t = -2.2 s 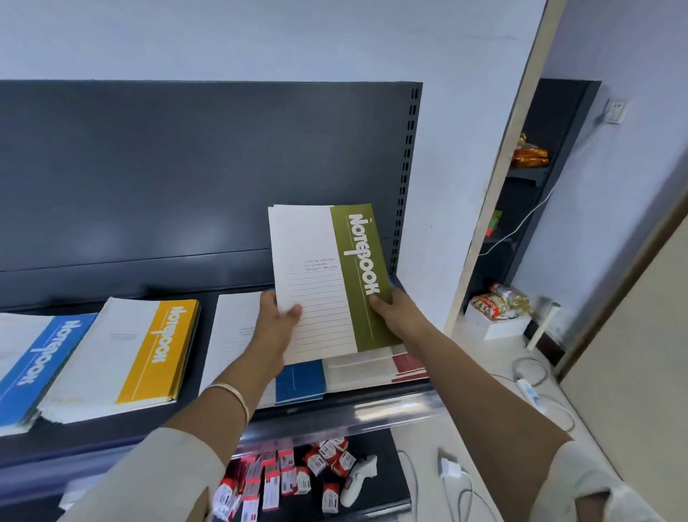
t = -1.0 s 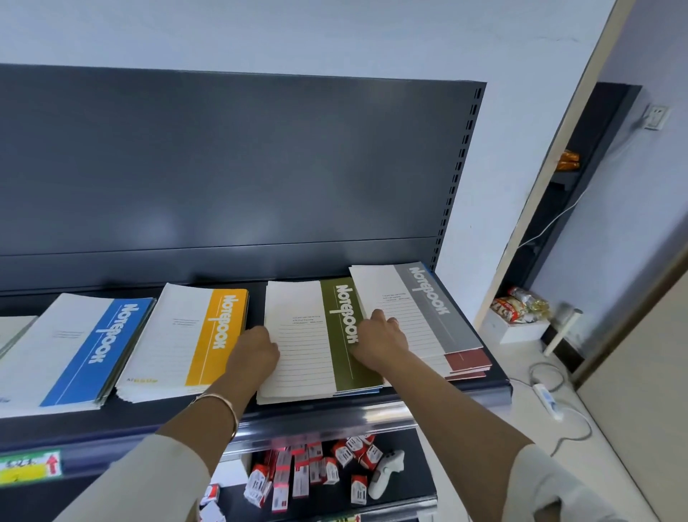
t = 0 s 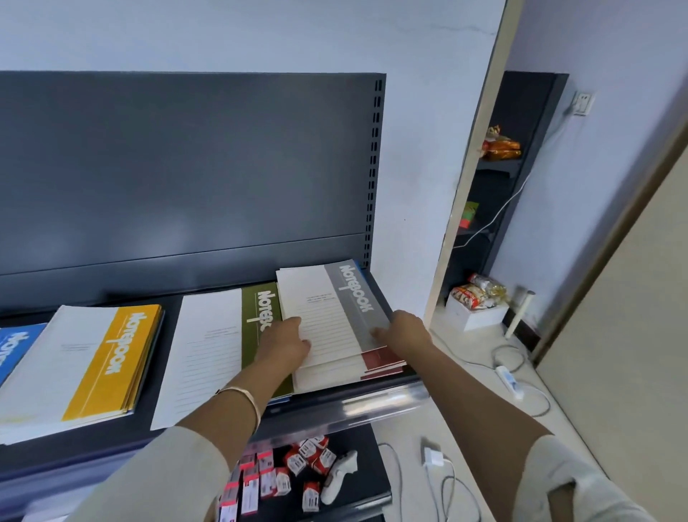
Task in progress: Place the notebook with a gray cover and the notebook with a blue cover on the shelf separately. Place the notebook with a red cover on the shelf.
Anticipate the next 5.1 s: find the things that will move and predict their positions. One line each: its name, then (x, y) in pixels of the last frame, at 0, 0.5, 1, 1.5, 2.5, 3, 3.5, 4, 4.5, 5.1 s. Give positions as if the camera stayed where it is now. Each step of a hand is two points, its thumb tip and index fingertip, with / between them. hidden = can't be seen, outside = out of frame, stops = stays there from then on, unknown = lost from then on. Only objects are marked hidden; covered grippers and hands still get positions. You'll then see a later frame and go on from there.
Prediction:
gray and white notebook: (331, 312) (340, 311) (334, 286) (317, 294) (307, 289) (261, 284) (210, 337) (225, 348) (231, 349) (219, 350)
blue and white notebook: hidden hidden (350, 336) (348, 329) (362, 295) (316, 266) (266, 324) (275, 348) hidden hidden
red and white notebook: (355, 366) (355, 366) (355, 366) (355, 366) (355, 366) (355, 366) (355, 366) (355, 366) (355, 366) (335, 328)
left hand: (307, 334)/(300, 317) (309, 332)/(296, 308) (305, 304)/(298, 297) (285, 305)/(282, 303) (282, 313)/(277, 311) (230, 313)/(219, 298) (160, 357)/(159, 336) (164, 368)/(171, 357) (177, 369)/(169, 361) (305, 340)/(306, 317)
right hand: (372, 329)/(386, 326) (399, 314)/(398, 318) (390, 290)/(382, 289) (372, 333)/(393, 325) (402, 302)/(402, 300) (346, 288)/(347, 289) (281, 345)/(288, 341) (281, 352)/(285, 352) (285, 345)/(288, 345) (370, 327)/(384, 310)

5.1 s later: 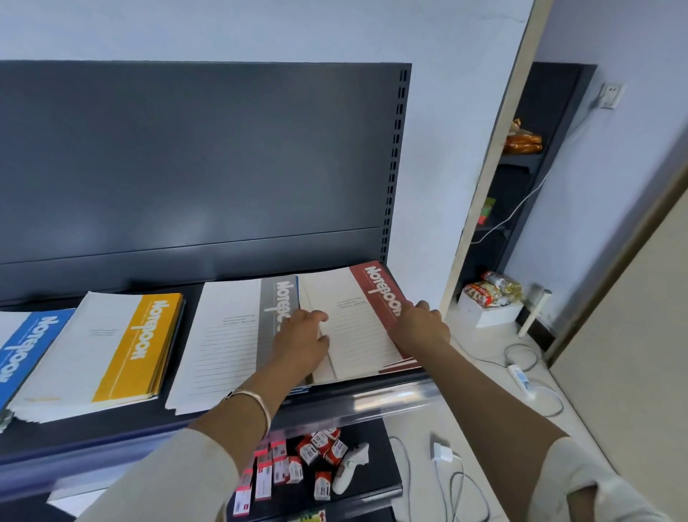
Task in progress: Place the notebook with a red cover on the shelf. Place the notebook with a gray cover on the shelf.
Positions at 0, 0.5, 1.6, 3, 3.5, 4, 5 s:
red and white notebook: (357, 321) (392, 277) (374, 323) (243, 339) (247, 339) (240, 332) (240, 332)
red and white notebook: hidden (362, 342) (325, 326) hidden hidden hidden hidden
gray and white notebook: hidden hidden hidden (358, 317) (358, 317) (344, 326) (374, 286)
left hand: (325, 332)/(326, 310) (336, 335)/(327, 307) (335, 334)/(326, 314) (188, 350)/(195, 344) (186, 351)/(193, 348) (298, 323)/(307, 313) (342, 289)/(330, 288)
right hand: (389, 321)/(404, 304) (427, 292)/(429, 292) (416, 311)/(419, 314) (292, 340)/(298, 335) (293, 346)/(302, 341) (368, 317)/(377, 307) (413, 281)/(414, 280)

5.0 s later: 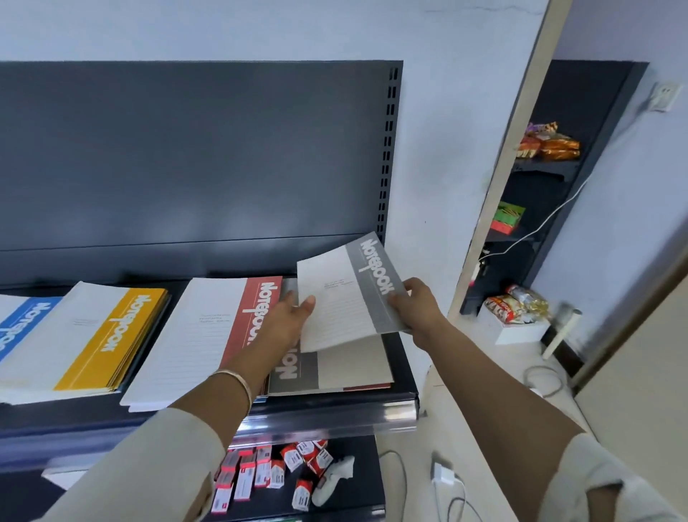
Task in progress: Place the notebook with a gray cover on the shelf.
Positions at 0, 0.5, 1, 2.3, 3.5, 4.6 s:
gray and white notebook: (348, 294) (305, 290) (320, 300) (311, 277) (428, 287) (429, 261)
gray and white notebook: (331, 366) (335, 362) (383, 327) (364, 361) (326, 353) (313, 292)
left hand: (313, 295)/(306, 292) (277, 297)/(269, 283) (291, 303)/(287, 291) (281, 283)/(279, 273) (355, 316)/(360, 304) (369, 235)/(358, 236)
right hand: (393, 292)/(394, 291) (367, 329)/(379, 325) (407, 307)/(410, 307) (391, 288)/(388, 293) (461, 298)/(459, 292) (464, 281)/(460, 277)

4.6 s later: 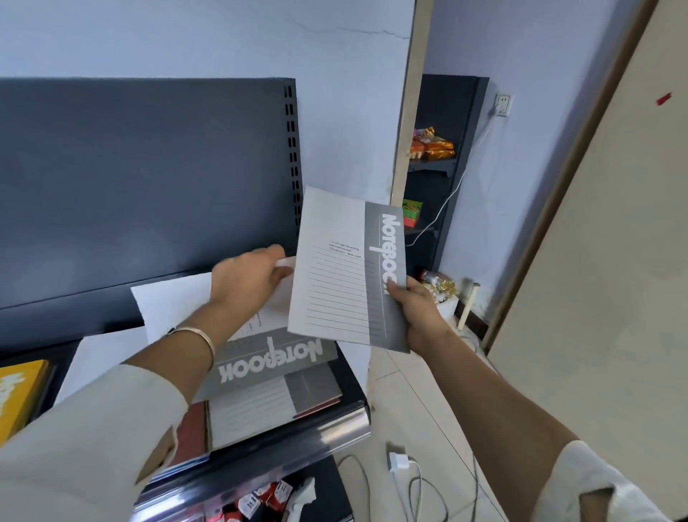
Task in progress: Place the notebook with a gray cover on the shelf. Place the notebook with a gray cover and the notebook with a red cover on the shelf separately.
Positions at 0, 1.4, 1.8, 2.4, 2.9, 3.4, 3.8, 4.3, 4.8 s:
gray and white notebook: (350, 271) (133, 360) (66, 412) (73, 424) (75, 422) (102, 421) stops
gray and white notebook: (269, 400) (269, 400) (269, 400) (269, 400) (269, 400) (269, 400) (258, 364) (307, 334) (326, 310)
red and white notebook: hidden hidden hidden hidden hidden hidden hidden (254, 373) (284, 363)
left hand: (288, 255)/(277, 258) (111, 343)/(120, 315) (44, 399)/(64, 361) (51, 408)/(64, 377) (49, 406)/(51, 377) (140, 368)/(147, 346) (234, 395)/(235, 362) (253, 370)/(244, 348) (261, 380)/(215, 343)
right hand: (385, 282)/(380, 279) (236, 317)/(225, 319) (189, 358)/(187, 347) (206, 367)/(202, 366) (196, 372)/(202, 367) (230, 347)/(236, 331) (295, 358)/(311, 343) (346, 324)/(350, 325) (359, 322)/(359, 317)

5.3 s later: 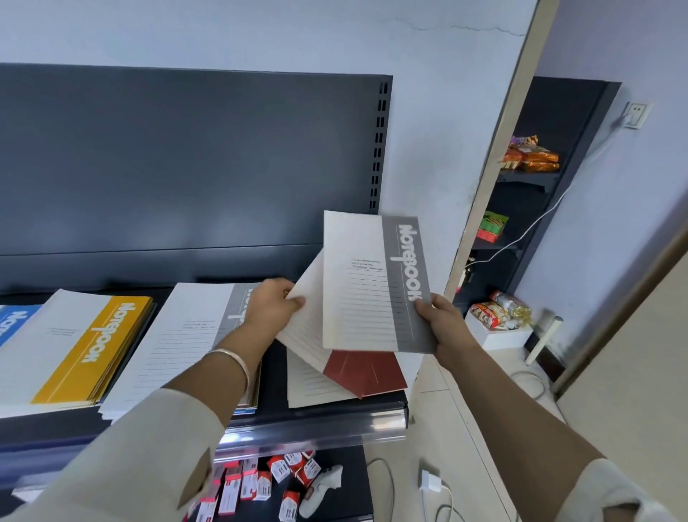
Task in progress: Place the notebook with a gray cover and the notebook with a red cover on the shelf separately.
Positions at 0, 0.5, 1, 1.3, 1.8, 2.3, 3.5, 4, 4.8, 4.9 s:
gray and white notebook: (376, 283) (360, 255) (320, 262) (264, 283) (193, 345) stops
red and white notebook: (317, 328) (289, 282) (336, 336) (300, 215) hidden hidden hidden hidden hidden hidden
red and white notebook: (328, 387) (328, 387) (328, 387) (328, 387) (328, 387) (328, 387) (387, 315) (386, 306) (341, 281) (349, 275)
red and white notebook: hidden hidden hidden hidden hidden hidden (334, 356) (335, 334) (374, 364) (375, 361)
left hand: (301, 296)/(300, 294) (267, 248)/(274, 251) (274, 260)/(276, 262) (216, 291)/(222, 279) (139, 346)/(145, 344) (191, 329)/(193, 304) (321, 358)/(288, 330) (293, 322)/(291, 323) (316, 297)/(310, 288) (321, 286)/(312, 284)
right hand: (414, 300)/(410, 297) (414, 269)/(406, 269) (362, 289)/(362, 280) (316, 297)/(305, 287) (245, 330)/(250, 337) (276, 318)/(291, 315) (422, 328)/(426, 326) (413, 327)/(410, 330) (378, 300)/(397, 290) (378, 296)/(384, 292)

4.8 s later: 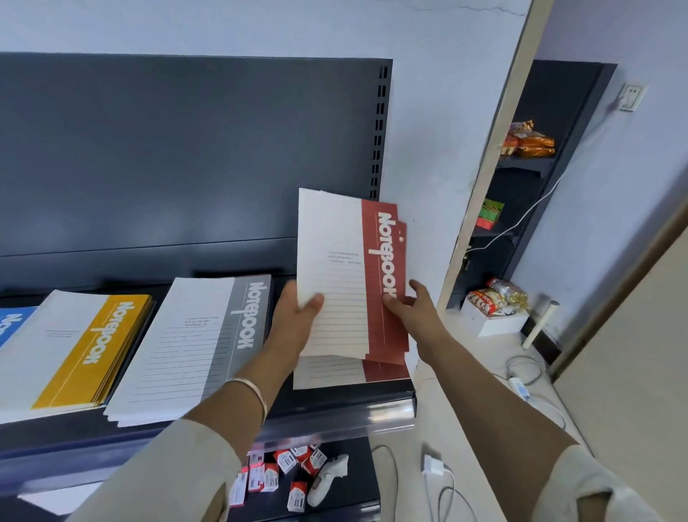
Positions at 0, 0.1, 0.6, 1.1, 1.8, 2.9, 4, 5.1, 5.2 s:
red and white notebook: (349, 274) (358, 268) (396, 312) (384, 328) (352, 268) (228, 318) (138, 351) (222, 335) (235, 334)
red and white notebook: (382, 356) (383, 353) (401, 375) (397, 388) hidden hidden hidden hidden hidden
red and white notebook: (346, 372) (346, 372) (325, 325) (336, 312) hidden hidden hidden hidden hidden
left hand: (322, 291)/(315, 281) (327, 280)/(317, 278) (327, 350)/(307, 315) (329, 334)/(310, 312) (304, 289)/(300, 277) (201, 315)/(195, 309) (163, 343)/(170, 334) (224, 330)/(225, 328) (234, 329)/(236, 327)
right hand: (383, 292)/(402, 282) (384, 288)/(389, 283) (422, 324)/(425, 315) (406, 337)/(409, 328) (390, 285)/(387, 269) (298, 308)/(296, 305) (247, 333)/(248, 334) (306, 319)/(309, 319) (314, 318)/(316, 319)

